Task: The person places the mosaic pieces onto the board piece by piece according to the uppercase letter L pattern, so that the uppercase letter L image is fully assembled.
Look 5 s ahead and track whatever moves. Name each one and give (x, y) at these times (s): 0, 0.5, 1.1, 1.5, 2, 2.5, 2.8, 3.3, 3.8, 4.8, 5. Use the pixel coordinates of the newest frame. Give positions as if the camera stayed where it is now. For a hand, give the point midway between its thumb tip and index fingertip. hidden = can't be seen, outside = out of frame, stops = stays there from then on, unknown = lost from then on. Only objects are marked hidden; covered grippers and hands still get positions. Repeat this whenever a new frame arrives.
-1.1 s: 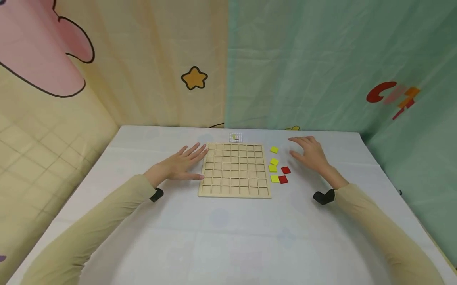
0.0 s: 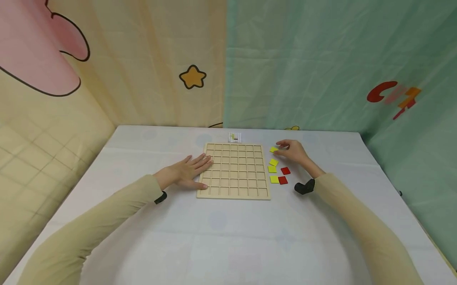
yellow square mosaic tile: (273, 150) (274, 149) (273, 151) (271, 150) (258, 148) (244, 146) (238, 147) (228, 149) (226, 152) stops
right hand: (274, 148) (275, 150) (275, 152) (272, 151) (259, 150) (245, 148) (237, 147) (228, 150) (226, 153) (226, 152) (230, 149)

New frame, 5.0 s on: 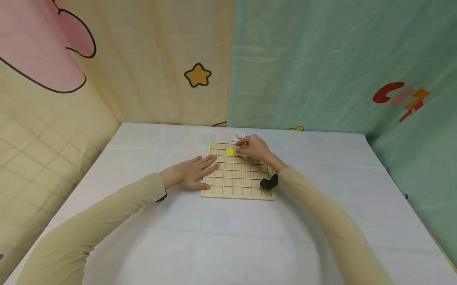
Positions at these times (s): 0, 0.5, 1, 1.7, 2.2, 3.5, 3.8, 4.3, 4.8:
yellow square mosaic tile: (278, 162) (278, 162) (278, 162) (278, 162) (278, 162) (276, 159) (272, 156) (262, 152) (249, 151)
right hand: (234, 148) (252, 144) (274, 151) (280, 164) (279, 163) (277, 161) (273, 157) (262, 153) (248, 152)

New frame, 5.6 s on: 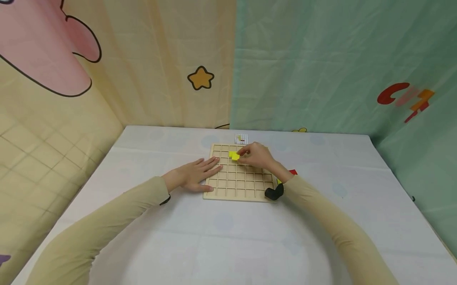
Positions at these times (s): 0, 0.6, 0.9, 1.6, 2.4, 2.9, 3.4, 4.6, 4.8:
right hand: (235, 158) (232, 160) (232, 160) (232, 161) (239, 152) (259, 150) (275, 159) (280, 173) (280, 173)

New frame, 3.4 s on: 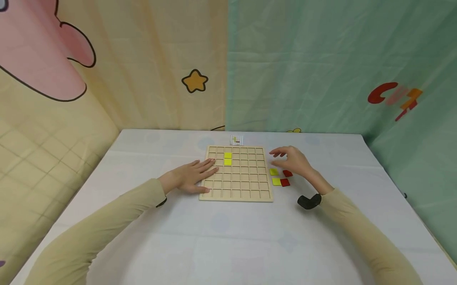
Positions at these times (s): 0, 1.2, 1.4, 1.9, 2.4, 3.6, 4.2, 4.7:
yellow square mosaic tile: (273, 172) (273, 171) (273, 171) (273, 171) (275, 169) (252, 159) (237, 161) (229, 165)
right hand: (270, 159) (275, 173) (275, 173) (276, 173) (277, 171) (254, 161) (239, 162) (231, 167)

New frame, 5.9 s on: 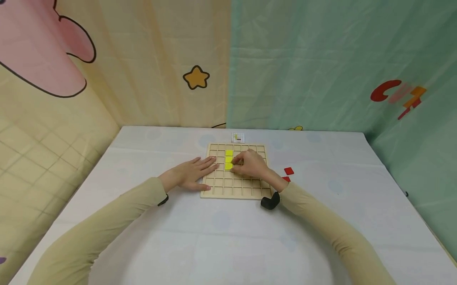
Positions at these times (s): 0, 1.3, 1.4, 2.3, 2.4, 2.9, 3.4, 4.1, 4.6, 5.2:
yellow square mosaic tile: (278, 180) (278, 180) (278, 180) (278, 180) (278, 180) (277, 179) (277, 179) (277, 177) (273, 169) (261, 164)
right hand: (229, 166) (245, 162) (248, 162) (275, 171) (276, 173) (279, 181) (279, 182) (279, 179) (275, 171) (262, 167)

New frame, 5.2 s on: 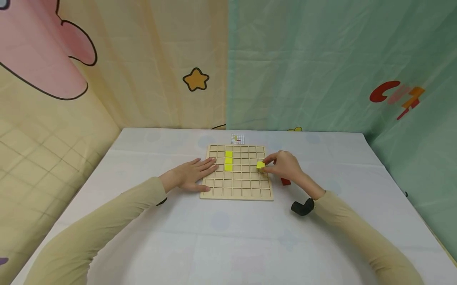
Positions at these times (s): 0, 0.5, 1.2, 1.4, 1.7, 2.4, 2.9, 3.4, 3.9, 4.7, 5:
yellow square mosaic tile: (261, 165) (244, 166) (232, 170) (231, 171) (228, 173) stops
right hand: (261, 168) (245, 168) (232, 172) (230, 173) (228, 175) (227, 175) (227, 176) (230, 174) (244, 165) (274, 160) (284, 162)

